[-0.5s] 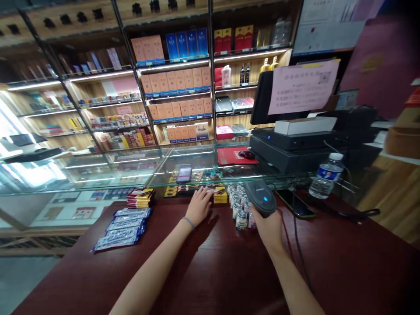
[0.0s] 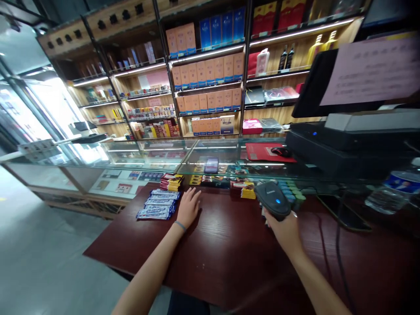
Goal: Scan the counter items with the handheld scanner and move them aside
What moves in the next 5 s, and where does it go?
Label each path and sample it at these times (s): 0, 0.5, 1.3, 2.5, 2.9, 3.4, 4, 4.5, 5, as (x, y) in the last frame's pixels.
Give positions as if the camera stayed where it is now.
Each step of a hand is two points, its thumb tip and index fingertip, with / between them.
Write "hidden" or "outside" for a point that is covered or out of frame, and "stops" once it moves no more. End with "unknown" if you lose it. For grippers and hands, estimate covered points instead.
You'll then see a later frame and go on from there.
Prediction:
gray handheld barcode scanner: (275, 205) (252, 212) (253, 211) (247, 210) (240, 215) (241, 215) (268, 203) (299, 200) (301, 201)
yellow and red snack packet: hidden (170, 178) (172, 179) (209, 189) (207, 189) (207, 188) (215, 190) (243, 184) (246, 184)
left hand: (197, 201)/(201, 192) (185, 200)/(187, 191) (174, 186)/(178, 179) (204, 193)/(203, 193) (201, 194)/(200, 192) (201, 194)/(200, 192) (210, 189)/(210, 187) (242, 193)/(242, 188) (255, 192)/(255, 188)

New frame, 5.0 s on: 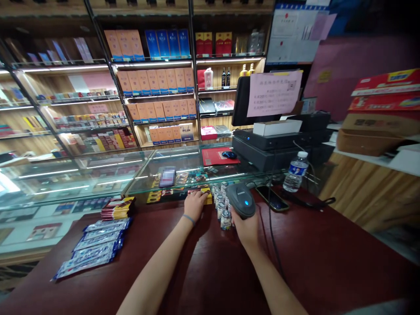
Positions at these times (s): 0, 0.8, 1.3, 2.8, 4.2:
gray handheld barcode scanner: (241, 199) (240, 200) (218, 210) (199, 215) (192, 229)
yellow and red snack packet: hidden hidden (113, 204) (117, 206) (153, 206)
left hand: (209, 198)/(208, 195) (203, 204)/(202, 196) (151, 217)/(155, 208) (124, 210)/(123, 202) (147, 212)/(144, 209)
right hand: (230, 206)/(234, 203) (229, 207)/(233, 205) (208, 221)/(211, 219) (198, 225)/(199, 211) (198, 237)/(196, 226)

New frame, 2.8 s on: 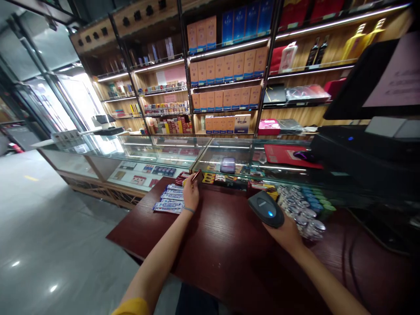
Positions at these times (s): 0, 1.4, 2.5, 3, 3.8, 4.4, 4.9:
gray handheld barcode scanner: (266, 209) (256, 220) (321, 203) (330, 204) (344, 206) (295, 209) (269, 212)
yellow and red snack packet: (192, 177) (216, 186) (231, 187) (267, 186) (269, 185) (264, 186) (264, 186)
left hand: (196, 181)/(196, 175) (211, 189)/(209, 186) (228, 184)/(226, 183) (264, 195)/(268, 194) (269, 196)/(274, 192) (206, 185)/(207, 179) (187, 184)/(192, 175)
right hand: (264, 218)/(265, 206) (262, 230)/(261, 219) (303, 209)/(308, 207) unknown

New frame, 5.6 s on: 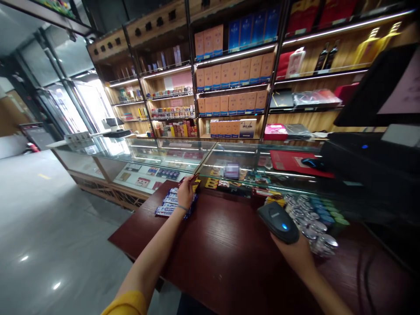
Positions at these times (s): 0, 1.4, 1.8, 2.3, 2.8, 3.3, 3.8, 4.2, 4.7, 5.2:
gray handheld barcode scanner: (278, 222) (262, 227) (275, 222) (331, 214) (362, 218) (376, 222) (368, 221) (326, 220) (277, 221) (271, 221)
yellow and red snack packet: (192, 179) (218, 191) (220, 193) (228, 192) (270, 193) (274, 192) (270, 193) stops
left hand: (192, 183)/(193, 177) (214, 195)/(211, 193) (216, 195)/(215, 195) (229, 193)/(227, 190) (275, 203)/(278, 200) (279, 204)/(281, 198) (276, 206)/(278, 198) (225, 195)/(225, 191) (189, 191)/(192, 184) (191, 190)/(197, 183)
right hand: (271, 231)/(275, 222) (265, 239)/(264, 221) (274, 233)/(274, 219) (314, 218)/(318, 216) (337, 218)/(341, 228) (344, 221)/(348, 234) (340, 219)/(344, 236) (304, 224)/(308, 236) (268, 229)/(272, 227) (263, 230)/(267, 222)

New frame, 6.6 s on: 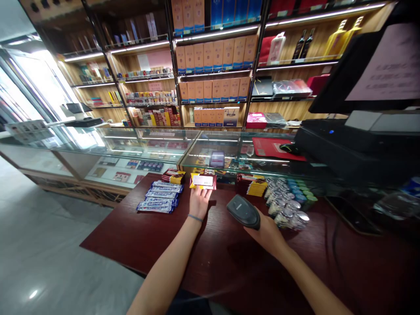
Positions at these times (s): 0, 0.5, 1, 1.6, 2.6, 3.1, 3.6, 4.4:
gray handheld barcode scanner: (243, 212) (247, 210) (292, 198) (327, 197) (328, 197) (296, 196) (254, 202) (251, 203)
yellow and red snack packet: (203, 182) (204, 180) (216, 180) (261, 179) (259, 177) (253, 178) stops
left hand: (198, 184)/(199, 180) (202, 185)/(199, 181) (212, 180)/(210, 178) (257, 189)/(264, 186) (253, 188)/(262, 181) (220, 190)/(223, 180) (177, 187)/(179, 178) (179, 178)/(184, 173)
right hand: (245, 223)/(243, 208) (249, 221)/(248, 208) (282, 202)/(283, 209) (306, 199)/(305, 211) (306, 199)/(306, 209) (281, 202)/(284, 212) (248, 211)/(250, 209) (245, 212)/(249, 201)

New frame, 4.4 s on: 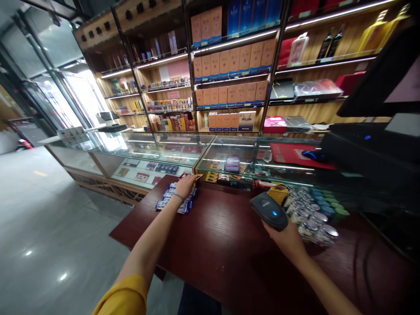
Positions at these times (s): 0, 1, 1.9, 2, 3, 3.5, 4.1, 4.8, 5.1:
gray handheld barcode scanner: (269, 211) (259, 213) (306, 206) (316, 205) (349, 207) (339, 205) (269, 206) (257, 211) (257, 211)
yellow and red snack packet: (194, 177) (225, 184) (237, 179) (247, 174) (272, 184) stops
left hand: (195, 181)/(199, 176) (219, 188)/(220, 182) (236, 180)/(233, 178) (248, 179)/(247, 175) (277, 194)/(283, 189) (269, 195)/(272, 181) (211, 191)/(211, 181) (193, 185)/(197, 177) (195, 183)/(200, 179)

